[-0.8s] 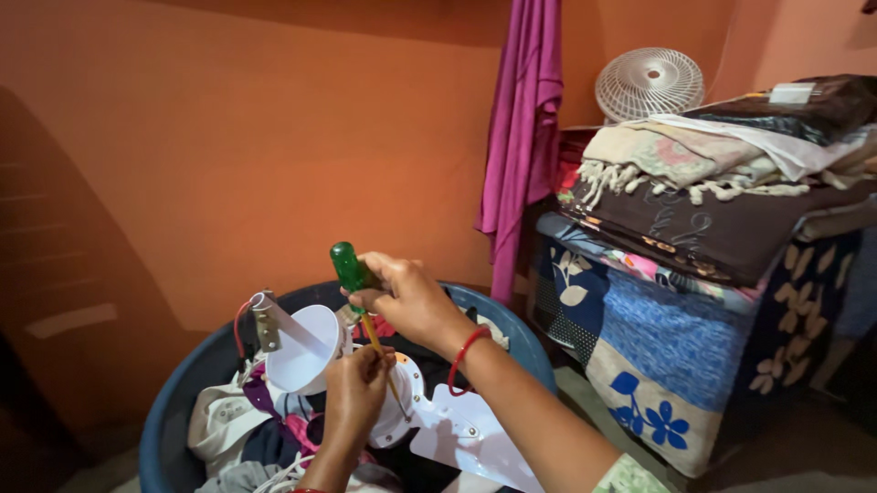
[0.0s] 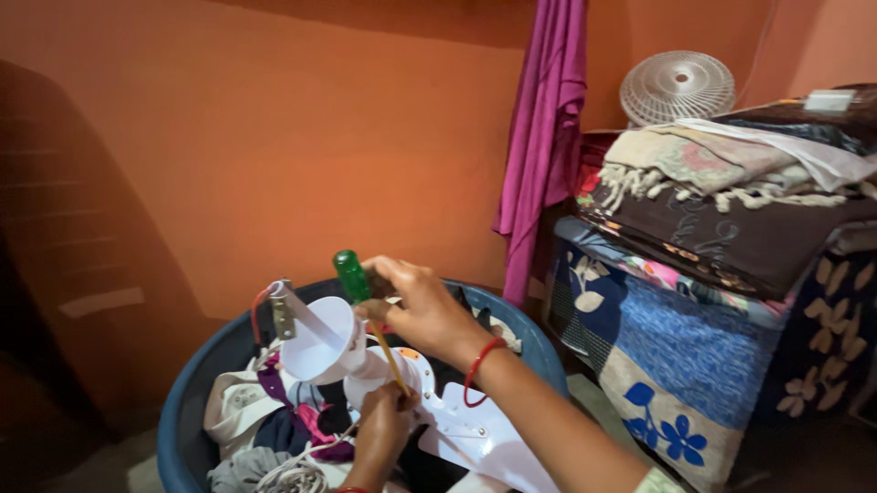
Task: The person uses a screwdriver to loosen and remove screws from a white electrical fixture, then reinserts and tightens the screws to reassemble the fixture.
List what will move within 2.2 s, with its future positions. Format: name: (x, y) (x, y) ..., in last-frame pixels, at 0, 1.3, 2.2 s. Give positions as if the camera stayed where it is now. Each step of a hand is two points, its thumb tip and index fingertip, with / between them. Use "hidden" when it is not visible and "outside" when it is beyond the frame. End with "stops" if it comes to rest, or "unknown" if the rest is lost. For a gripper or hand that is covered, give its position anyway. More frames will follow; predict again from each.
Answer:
left hand: (413, 396)/(409, 398) (419, 392)/(412, 395) (412, 376)/(417, 371)
right hand: (359, 310)/(356, 280) (343, 292)/(351, 269) (340, 308)/(340, 276)

